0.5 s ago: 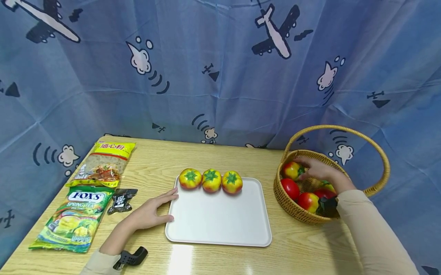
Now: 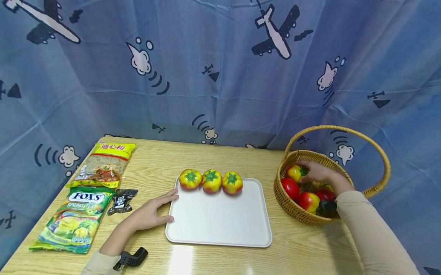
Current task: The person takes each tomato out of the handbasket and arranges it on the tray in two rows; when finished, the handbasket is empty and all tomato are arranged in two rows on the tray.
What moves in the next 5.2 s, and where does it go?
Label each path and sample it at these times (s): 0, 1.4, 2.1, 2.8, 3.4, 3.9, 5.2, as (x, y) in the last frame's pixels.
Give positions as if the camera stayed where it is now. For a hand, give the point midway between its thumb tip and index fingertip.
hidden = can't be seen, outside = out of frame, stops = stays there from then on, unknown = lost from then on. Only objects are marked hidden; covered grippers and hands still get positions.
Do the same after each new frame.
yellow-red tomato: (297, 173) (303, 170) (299, 170) (273, 172) (260, 178) (256, 180) (253, 183)
right hand: (303, 172) (308, 169) (305, 168) (281, 171) (266, 176) (265, 178) (263, 181)

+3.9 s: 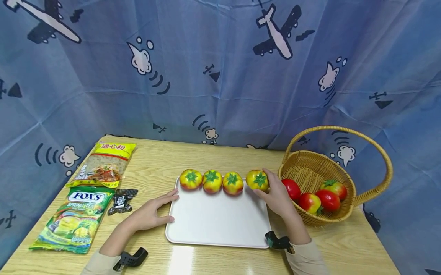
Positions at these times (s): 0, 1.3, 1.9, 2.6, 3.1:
right hand: (266, 179) (263, 181) (266, 179) (290, 169) (315, 164)

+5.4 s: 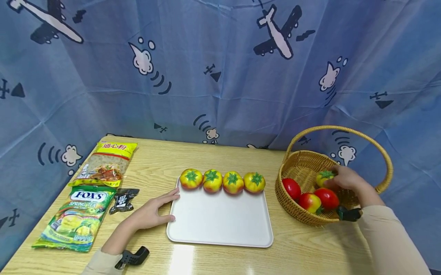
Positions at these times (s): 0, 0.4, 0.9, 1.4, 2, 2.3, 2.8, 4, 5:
yellow-red tomato: hidden (322, 173) (310, 170) (296, 175) (270, 181) (255, 188) (228, 196) (187, 205) (187, 206)

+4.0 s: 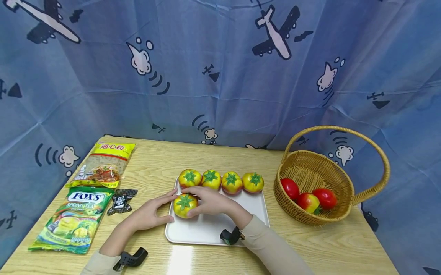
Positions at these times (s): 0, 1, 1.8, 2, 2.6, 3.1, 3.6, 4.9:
right hand: (192, 202) (190, 202) (206, 193) (218, 189) (272, 179) (313, 179) (322, 186) (324, 200)

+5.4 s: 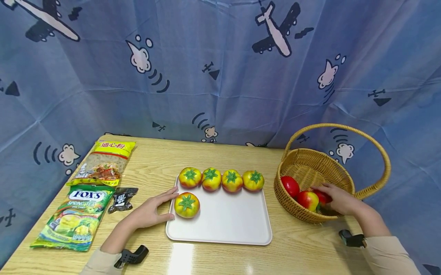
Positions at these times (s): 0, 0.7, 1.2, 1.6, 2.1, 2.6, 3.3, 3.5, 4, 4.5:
yellow-red tomato: (322, 195) (325, 187) (324, 181) (322, 179) (320, 177) (318, 175) (311, 174) (308, 174) (296, 173) (281, 172)
right hand: (324, 197) (326, 186) (326, 177) (322, 176) (321, 178) (322, 175) (315, 172) (313, 171) (302, 172) (289, 170)

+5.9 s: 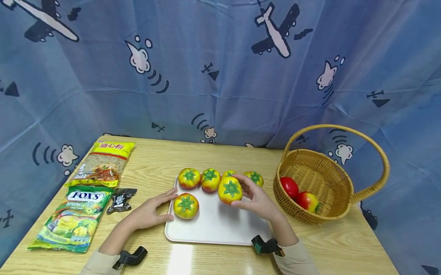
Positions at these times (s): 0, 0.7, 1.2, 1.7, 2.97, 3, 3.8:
yellow-red tomato: (230, 190) (214, 201) (210, 205) stops
right hand: (238, 188) (222, 198) (218, 202) (219, 201) (235, 197) (236, 196) (290, 183)

